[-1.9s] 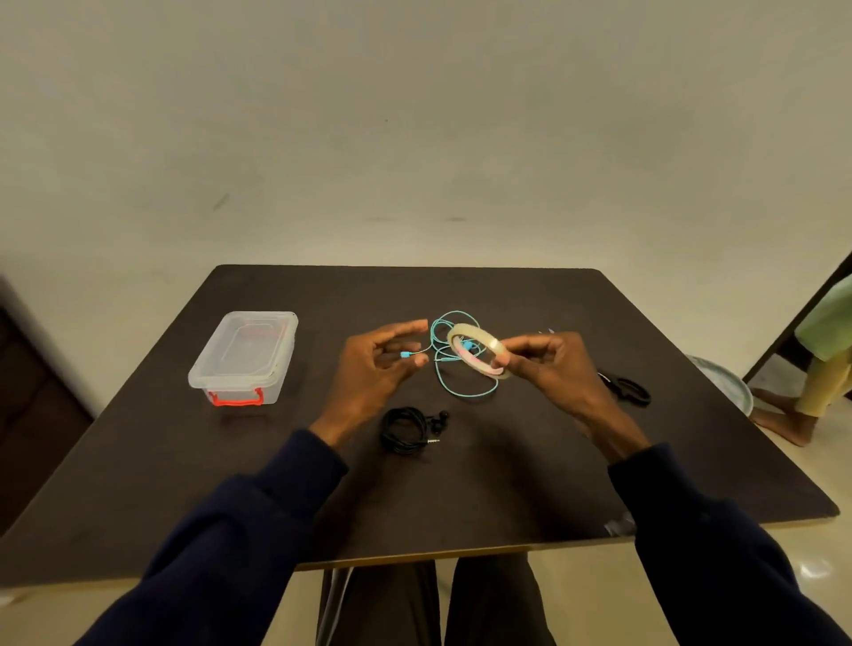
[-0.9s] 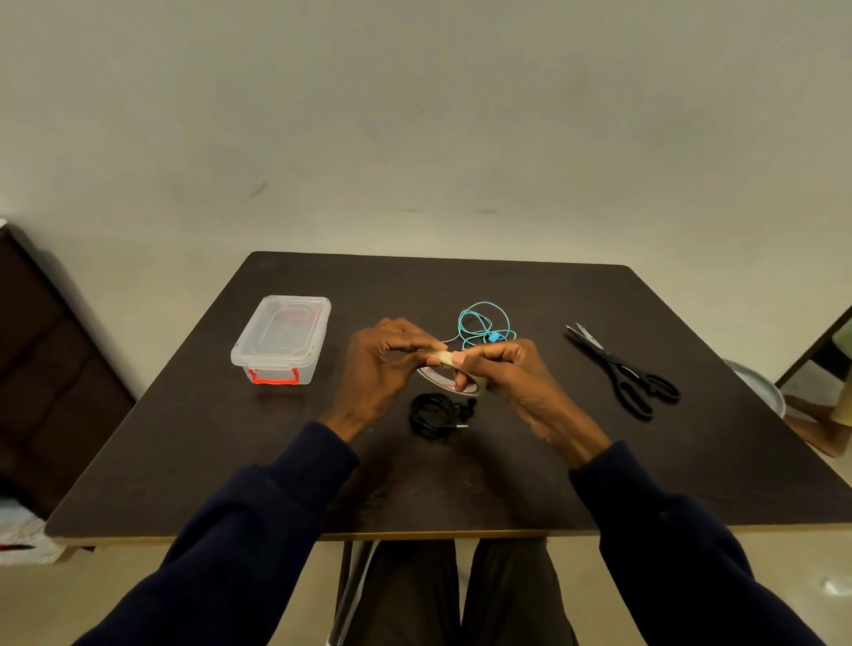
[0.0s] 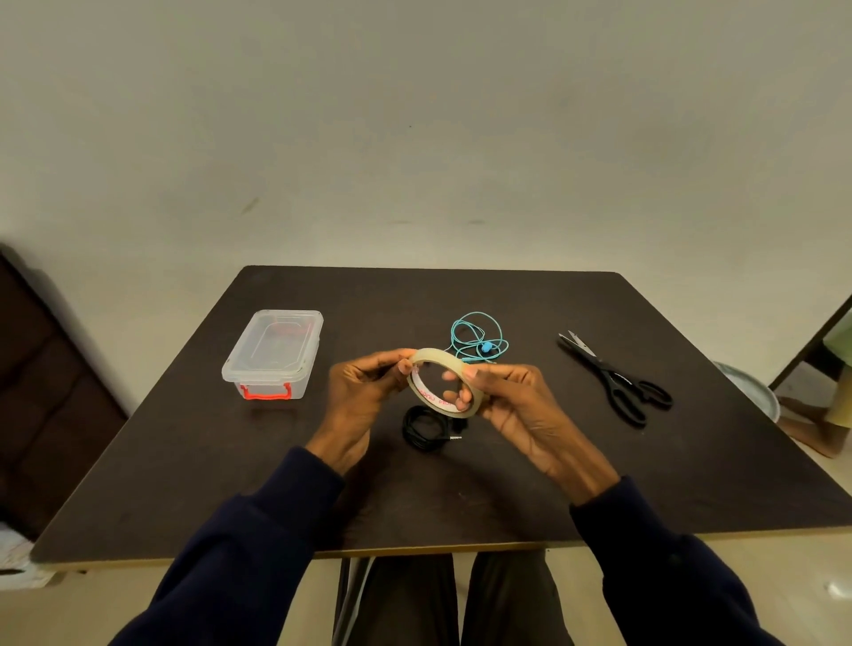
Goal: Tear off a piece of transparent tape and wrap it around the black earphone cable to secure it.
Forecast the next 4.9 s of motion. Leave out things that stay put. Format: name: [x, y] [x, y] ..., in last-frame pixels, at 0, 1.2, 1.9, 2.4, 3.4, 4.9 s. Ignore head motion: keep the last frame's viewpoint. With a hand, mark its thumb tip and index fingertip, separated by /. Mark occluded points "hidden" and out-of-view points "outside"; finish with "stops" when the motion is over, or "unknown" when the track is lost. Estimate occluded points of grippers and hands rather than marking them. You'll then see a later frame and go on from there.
roll of transparent tape: [445, 382] [444, 381] [448, 386] [439, 373] [442, 381] [429, 392]
left hand: [412, 366]/[413, 350] [420, 354]/[426, 344] [425, 363]/[433, 350] [428, 363]/[427, 337] [420, 366]/[427, 350] [408, 373]/[413, 354]
right hand: [466, 373]/[447, 376] [462, 372]/[453, 385] [469, 387]/[454, 395] [450, 390]/[438, 364] [446, 365]/[439, 380] [449, 388]/[423, 385]

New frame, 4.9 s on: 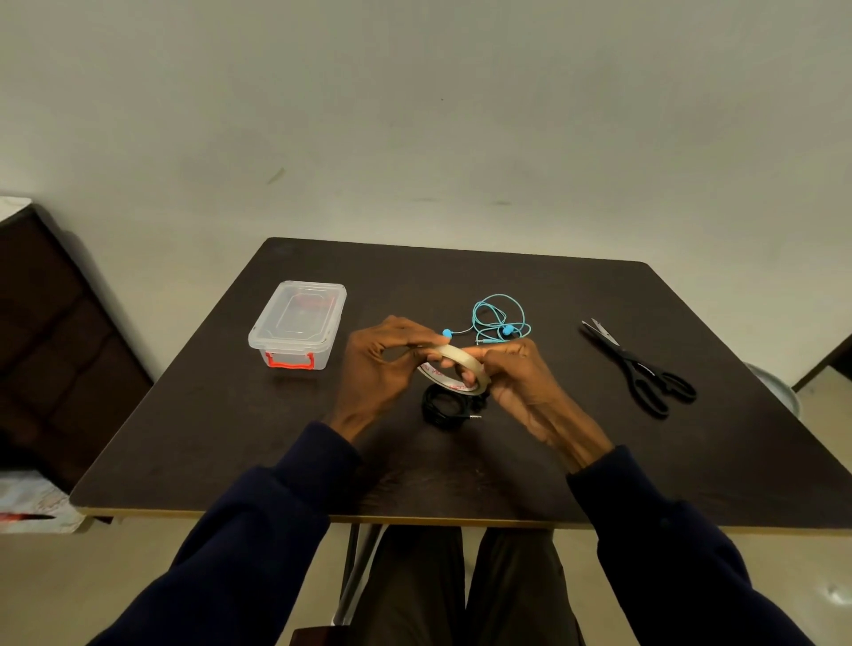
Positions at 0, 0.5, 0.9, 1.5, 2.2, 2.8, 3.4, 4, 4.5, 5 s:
left hand: [433, 348]/[438, 330] [447, 366]/[447, 345] [443, 358]/[441, 338] [437, 353]/[434, 334] [426, 352]/[422, 333] [425, 348]/[423, 329] [426, 349]/[429, 330] [419, 358]/[419, 340] [442, 359]/[444, 343] [444, 363]/[446, 347]
right hand: [473, 366]/[447, 361] [459, 359]/[457, 376] [473, 362]/[457, 374] [476, 367]/[452, 361] [469, 366]/[440, 358] [474, 353]/[451, 350] [472, 354]/[454, 354] [475, 349]/[455, 353] [465, 365]/[451, 368] [463, 368]/[458, 381]

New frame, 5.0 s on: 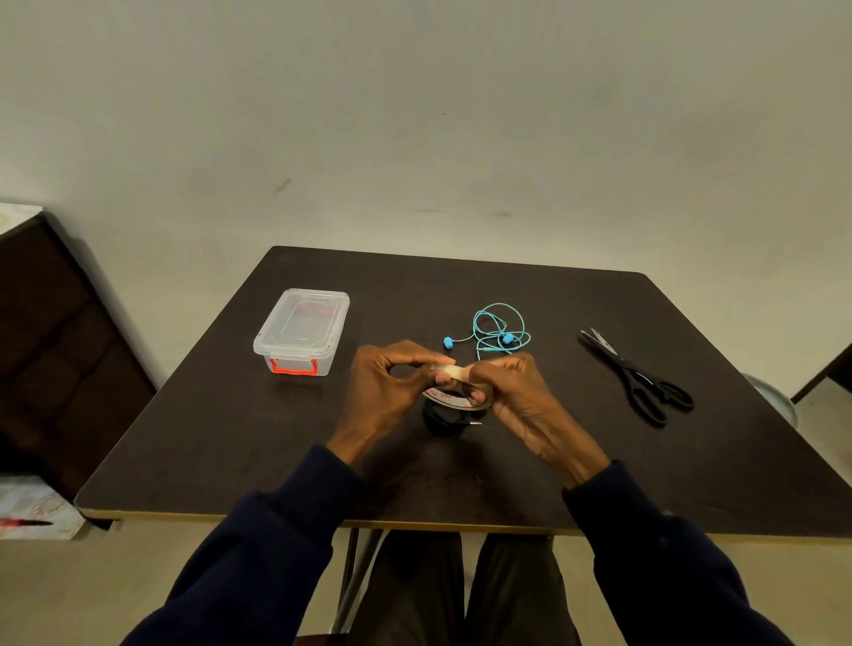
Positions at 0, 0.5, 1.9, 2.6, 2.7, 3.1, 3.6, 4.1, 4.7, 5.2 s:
roll of transparent tape: [458, 388] [454, 383] [456, 372] [463, 379] [459, 381] [459, 375] [464, 368] [473, 375] [472, 376] [466, 371]
left hand: [446, 369]/[448, 354] [431, 362]/[433, 346] [422, 356]/[425, 337] [441, 367]/[446, 341] [442, 364]/[445, 343] [430, 361]/[434, 341] [433, 360]/[434, 342] [458, 358]/[460, 338] [447, 355]/[448, 340] [433, 354]/[435, 338]
right hand: [464, 375]/[459, 387] [469, 375]/[447, 371] [476, 358]/[456, 359] [471, 361]/[458, 363] [467, 360]/[454, 367] [475, 362]/[461, 363] [486, 361]/[468, 358] [481, 365]/[470, 367] [483, 367]/[467, 360] [488, 370]/[470, 357]

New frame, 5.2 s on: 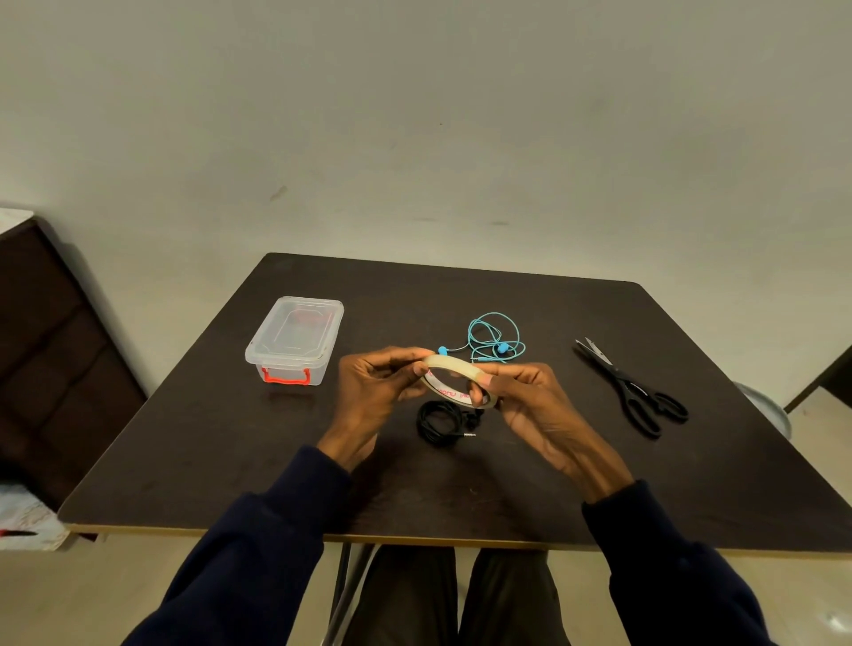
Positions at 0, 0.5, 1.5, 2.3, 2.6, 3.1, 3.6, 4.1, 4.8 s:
right hand: [482, 382]/[464, 368] [482, 385]/[455, 367] [472, 377]/[451, 369] [468, 380]/[448, 385] [466, 381]/[452, 392] [471, 392]/[441, 383] [476, 376]/[452, 371] [463, 367]/[448, 371] [475, 372]/[453, 368]

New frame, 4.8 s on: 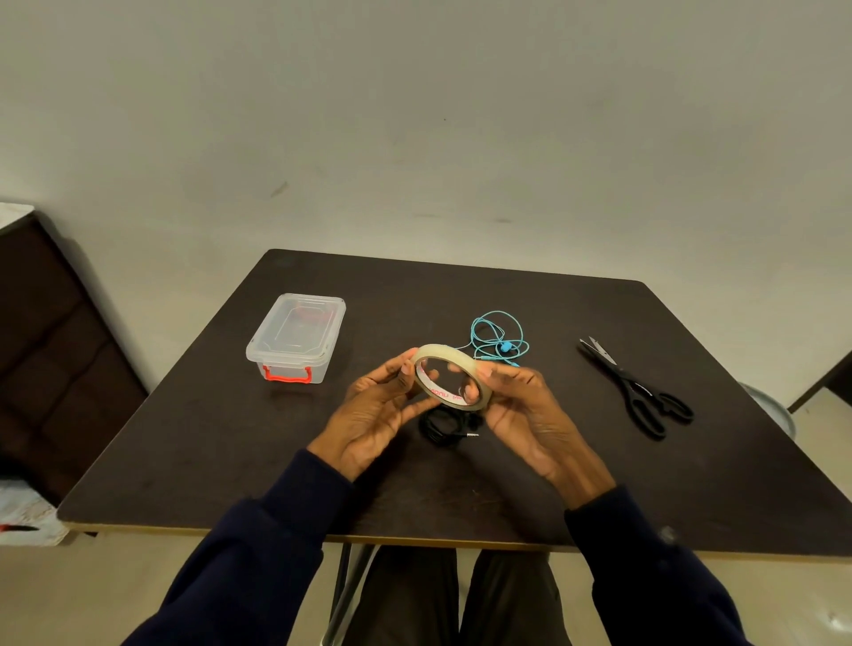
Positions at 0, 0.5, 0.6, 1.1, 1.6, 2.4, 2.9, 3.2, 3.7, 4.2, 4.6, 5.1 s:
right hand: [478, 372]/[456, 367] [464, 359]/[450, 366] [466, 363]/[451, 364] [475, 372]/[456, 367] [470, 370]/[450, 369] [472, 382]/[450, 374] [471, 387]/[447, 387] [475, 391]/[447, 377] [471, 394]/[451, 388] [469, 389]/[448, 381] [464, 389]/[446, 383] [471, 380]/[454, 372]

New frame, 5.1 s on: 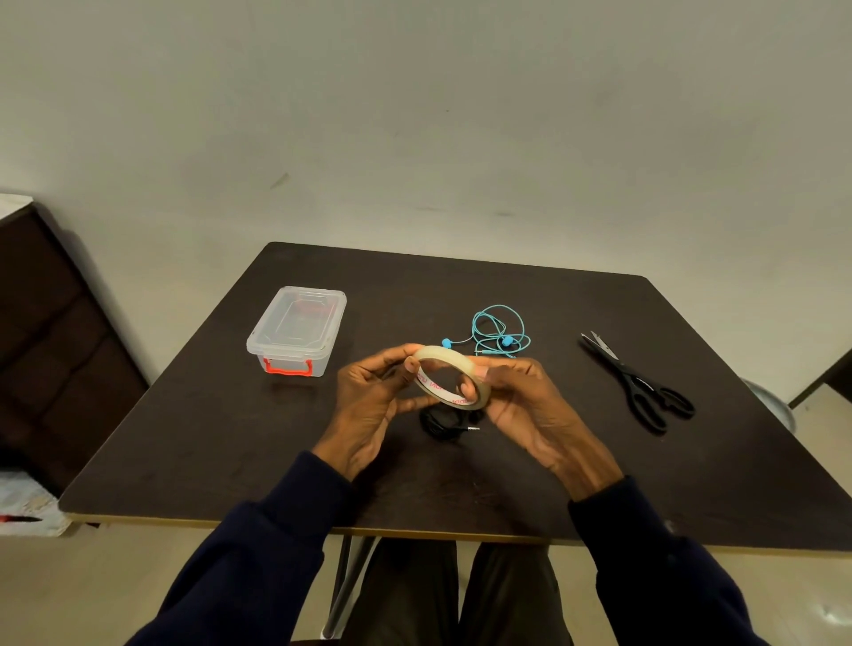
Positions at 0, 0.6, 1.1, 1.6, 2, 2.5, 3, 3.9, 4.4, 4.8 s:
roll of transparent tape: [451, 377] [446, 382] [444, 383] [444, 386] [438, 383] [439, 385] [439, 388] [449, 382] [460, 395] [462, 395]
left hand: [418, 364]/[423, 349] [415, 369]/[416, 351] [414, 366]/[415, 348] [415, 368]/[418, 351] [406, 367]/[410, 348] [410, 365]/[413, 347] [415, 362]/[418, 347] [415, 369]/[420, 355] [459, 370]/[460, 387] [449, 376]/[457, 385]
right hand: [472, 374]/[455, 366] [465, 378]/[445, 377] [465, 376]/[445, 378] [458, 377]/[446, 383] [462, 385]/[441, 375] [462, 387]/[445, 382] [453, 387]/[438, 388] [472, 374]/[457, 364] [462, 384]/[464, 360] [465, 383]/[468, 360]

